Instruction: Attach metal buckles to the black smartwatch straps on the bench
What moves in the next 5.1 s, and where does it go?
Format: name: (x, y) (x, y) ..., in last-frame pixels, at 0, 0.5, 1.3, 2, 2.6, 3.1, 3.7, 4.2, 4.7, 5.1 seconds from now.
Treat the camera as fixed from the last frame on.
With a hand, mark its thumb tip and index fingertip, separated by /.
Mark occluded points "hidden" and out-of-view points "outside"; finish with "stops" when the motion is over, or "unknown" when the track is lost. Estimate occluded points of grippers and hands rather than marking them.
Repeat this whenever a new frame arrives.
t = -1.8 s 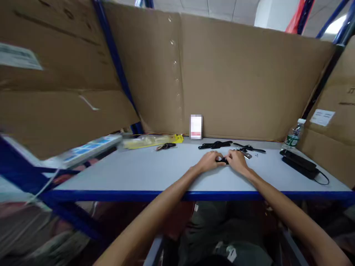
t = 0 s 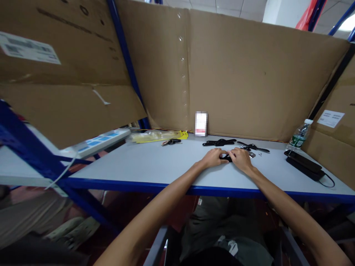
black smartwatch strap: (226, 157) (223, 157) (228, 158) (228, 157) (227, 157) (225, 157) (224, 156) (228, 158) (228, 158) (233, 162)
right hand: (229, 152)/(230, 157) (226, 154)/(226, 159) (232, 150)/(233, 155) (231, 152)/(232, 158) (231, 152)/(231, 157) (228, 153)/(229, 156) (229, 152)/(229, 155) (233, 152)/(233, 156) (239, 160)/(233, 159) (256, 152)/(252, 152)

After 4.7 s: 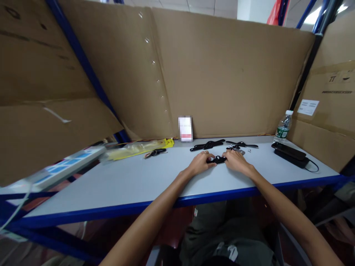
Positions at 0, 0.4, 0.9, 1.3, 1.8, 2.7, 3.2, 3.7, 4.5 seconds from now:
black smartwatch strap: (218, 160) (223, 163) (223, 163) (223, 164) (226, 163) (241, 147) (235, 145) (241, 148) (241, 148)
black smartwatch strap: (207, 146) (207, 146) (207, 146) (207, 146) (207, 146) (207, 146) (208, 146) (181, 171) (223, 163)
square silver metal piece: (241, 152) (241, 152) (238, 153) (228, 158) (228, 158) (228, 158) (228, 158) (227, 159) (225, 156)
black clasp piece: hidden (230, 150) (231, 149) (221, 153) stops
left hand: (215, 165)/(215, 159) (216, 165)/(218, 161) (216, 166)/(219, 161) (216, 166)/(218, 161) (218, 167)/(220, 161) (205, 153)/(206, 147) (201, 151)/(206, 149) (171, 175)/(178, 174) (210, 165)/(216, 164)
right hand: (229, 160)/(224, 160) (245, 149)/(242, 149) (236, 148)/(234, 148) (236, 148)/(234, 149) (235, 168)/(235, 163) (248, 153)/(248, 151) (238, 147)/(236, 148) (224, 159)/(230, 157) (225, 153)/(226, 153)

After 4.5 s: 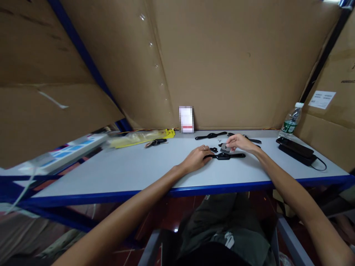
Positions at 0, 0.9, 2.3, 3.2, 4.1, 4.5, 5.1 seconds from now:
square silver metal piece: (225, 149) (223, 155) (223, 159) (221, 158) hidden hidden hidden
small black buckle piece: (214, 149) (214, 149) (222, 154) hidden hidden hidden hidden
left hand: (210, 157)/(216, 157) (210, 146)/(214, 144) (212, 158)/(214, 158) (215, 159)/(215, 157) (221, 150)/(221, 149) (225, 155)/(226, 154) (226, 155)/(224, 155)
right hand: (225, 146)/(227, 146) (232, 137)/(231, 141) (222, 153)/(223, 154) (223, 151)/(224, 155) (232, 143)/(232, 142) (231, 146)/(230, 140) (232, 150)/(234, 151)

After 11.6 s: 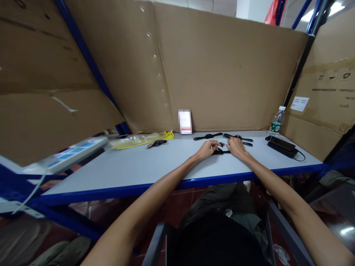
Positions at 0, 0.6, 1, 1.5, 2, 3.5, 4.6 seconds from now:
left hand: (217, 148)/(220, 150) (215, 149)/(217, 151) (220, 147)/(218, 151) (218, 150)/(218, 148) (217, 150)/(215, 151) (215, 153)/(213, 151) (215, 155)/(219, 148)

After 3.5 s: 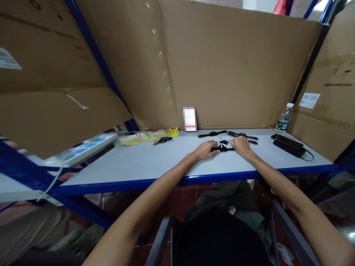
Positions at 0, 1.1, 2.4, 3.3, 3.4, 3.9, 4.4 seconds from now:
right hand: (231, 141)/(235, 142) (232, 139)/(234, 140) (232, 141)/(233, 142) (228, 151)/(222, 146) stops

